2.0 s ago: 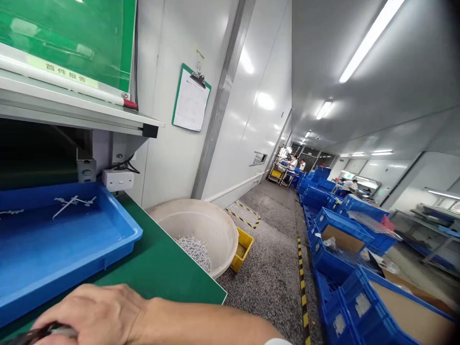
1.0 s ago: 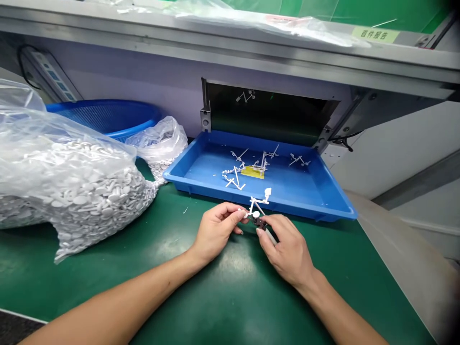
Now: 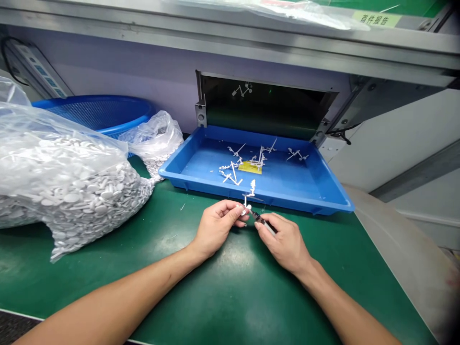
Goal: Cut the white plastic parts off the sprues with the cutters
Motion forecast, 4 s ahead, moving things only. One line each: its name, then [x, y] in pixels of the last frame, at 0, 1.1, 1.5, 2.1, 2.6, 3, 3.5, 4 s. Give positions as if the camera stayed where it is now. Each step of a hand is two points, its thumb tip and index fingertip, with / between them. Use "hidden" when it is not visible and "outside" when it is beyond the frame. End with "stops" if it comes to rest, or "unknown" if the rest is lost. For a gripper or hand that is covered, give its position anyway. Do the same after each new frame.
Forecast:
small dark cutters: [262, 221] [277, 225] [259, 232] [275, 231] [272, 239] [264, 225] stops
white plastic sprue: [248, 198] [254, 205] [254, 217] [261, 210] [250, 204] [248, 198] stops
left hand: [245, 207]/[245, 210] [247, 215]/[243, 224] [64, 118]/[91, 110] [258, 219]/[253, 219] [252, 220]/[250, 219] [250, 217]/[249, 214] stops
right hand: [260, 224]/[257, 224] [269, 233]/[265, 221] [258, 245]/[255, 228] [271, 236]/[263, 225] [270, 242]/[264, 227] [263, 230]/[260, 224] stops

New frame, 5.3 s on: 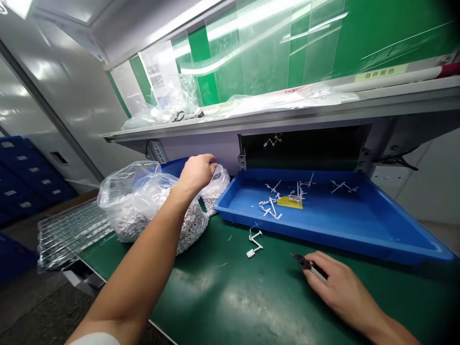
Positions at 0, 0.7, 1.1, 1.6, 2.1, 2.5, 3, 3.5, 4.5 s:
small dark cutters: [306, 264] [307, 266] [306, 267] [303, 270] [306, 266] [307, 266] [307, 267] [319, 267] outside
white plastic sprue: [254, 241] [268, 237] [288, 241] [294, 246] [293, 241] [293, 240] [294, 241] [279, 240] hidden
white plastic sprue: [272, 203] [272, 203] [272, 203] [272, 203] [272, 203] [272, 203] [272, 203] [272, 203] [273, 192]
small rectangular white plastic part: hidden hidden hidden hidden hidden hidden hidden [275, 275] [264, 266]
left hand: [216, 167]/[217, 166] [271, 255]/[269, 256] [288, 263]/[291, 261] [289, 268]/[295, 264] [289, 263]/[294, 261] [290, 264]/[295, 261] [290, 266]/[297, 262] [281, 278]/[285, 279] [271, 193]/[268, 193]
right hand: [309, 273]/[306, 273] [313, 275]/[307, 273] [312, 275]/[304, 267] [310, 278]/[304, 273] [312, 276]/[303, 266] [312, 275]/[303, 267] [313, 275]/[304, 267] [321, 274]/[312, 270] outside

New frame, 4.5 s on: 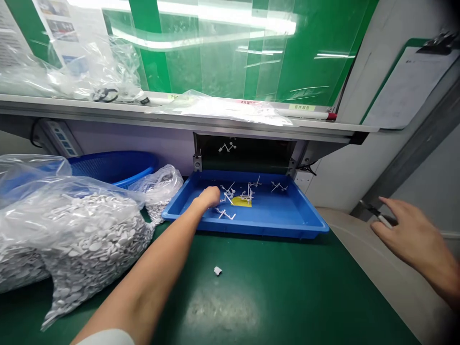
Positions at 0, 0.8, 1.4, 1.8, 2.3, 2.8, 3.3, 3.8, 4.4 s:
small dark cutters: [377, 215] [254, 248] [254, 251] [253, 250] [252, 254] [254, 252] [262, 238] [271, 230] [255, 244]
white plastic sprue: [227, 196] [240, 222] [242, 230] [242, 228] [236, 225] [236, 225] [247, 253] [251, 220] [251, 223]
small rectangular white plastic part: hidden hidden hidden hidden [240, 252] [217, 255] [215, 256] stops
left hand: [226, 196]/[222, 196] [238, 243]/[243, 234] [239, 250]/[247, 244] [240, 249]/[248, 242] [238, 252]/[246, 246] [230, 257]/[234, 261] [251, 257]/[250, 255] [251, 229]/[248, 226] [244, 235]/[242, 234]
right hand: [376, 218]/[377, 197] [261, 255]/[253, 249] [257, 256]/[252, 252] [258, 257]/[250, 250] [259, 258]/[253, 257] [261, 257]/[254, 256] [264, 249]/[258, 247] [267, 238]/[262, 236] [259, 253]/[252, 243]

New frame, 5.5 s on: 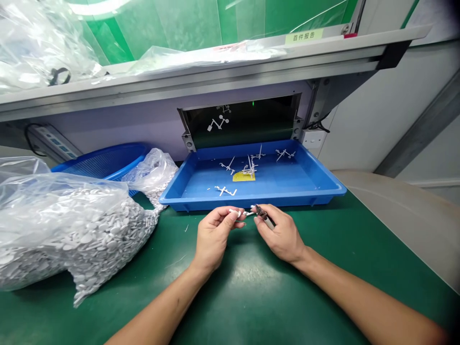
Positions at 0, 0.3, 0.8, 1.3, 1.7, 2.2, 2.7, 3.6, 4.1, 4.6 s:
small dark cutters: [261, 214] [251, 226] [253, 226] [252, 220] [260, 218] [266, 214] [253, 223] [257, 223] [259, 222] [249, 233]
white plastic sprue: [246, 212] [245, 216] [246, 217] [244, 214] [249, 210] [241, 209] [236, 203] [233, 204] [221, 214] [221, 214]
small round white plastic part: [236, 214] [216, 207] outside hidden hidden hidden hidden hidden hidden hidden
small round white plastic part: hidden hidden hidden hidden hidden hidden [233, 215] [237, 221] [238, 218] [139, 154]
left hand: [236, 212]/[238, 211] [219, 207]/[221, 206] outside [157, 200]/[165, 198] [245, 224]/[247, 221] [232, 212]/[232, 215] [234, 215]/[234, 218] [238, 221]/[238, 227] [240, 220]/[241, 224] [141, 158]/[141, 161]
right hand: [258, 218]/[252, 211] [257, 232]/[248, 223] [257, 232]/[250, 223] [261, 224]/[254, 218] [261, 222]/[252, 217] [261, 217]/[255, 208] [257, 229]/[249, 220] [261, 228]/[252, 221] [256, 226]/[251, 225] [250, 237]/[239, 232]

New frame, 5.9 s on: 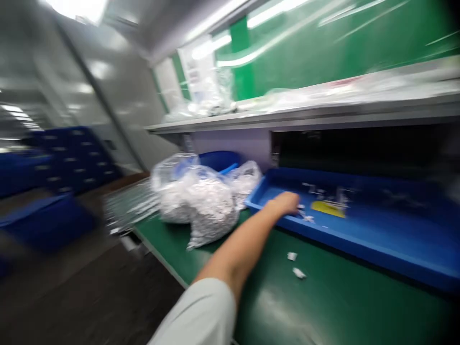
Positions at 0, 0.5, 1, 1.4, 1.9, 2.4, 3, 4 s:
small dark cutters: hidden hidden hidden [333, 252] [333, 254] [333, 256] [344, 248] [357, 234]
white plastic sprue: [300, 207] [292, 198] [283, 187] [303, 224] [307, 228] [309, 227] [322, 252] [347, 236]
small round white plastic part: hidden hidden hidden [305, 238] [308, 242] [311, 246] [297, 227] hidden

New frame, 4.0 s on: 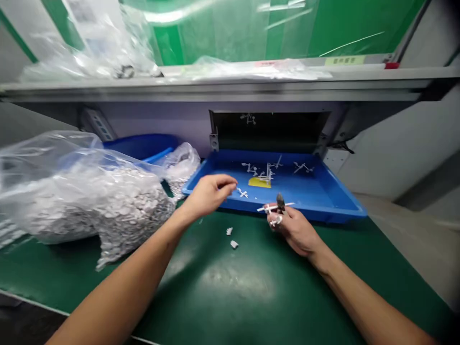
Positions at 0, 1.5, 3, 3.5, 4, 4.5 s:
small dark cutters: [280, 206] [272, 224] [258, 236] [274, 223] [272, 227] [270, 232]
white plastic sprue: [274, 210] [266, 205] [250, 226] [260, 216] [263, 211] [245, 201]
left hand: [235, 186]/[237, 185] [259, 222]/[262, 217] [62, 163]/[67, 162] [235, 228]/[238, 232] [265, 231]/[259, 223] [247, 214]/[249, 211]
right hand: [272, 219]/[267, 214] [275, 230]/[267, 222] [261, 243]/[256, 230] [262, 231]/[260, 225] [270, 236]/[256, 220] [272, 240]/[260, 228]

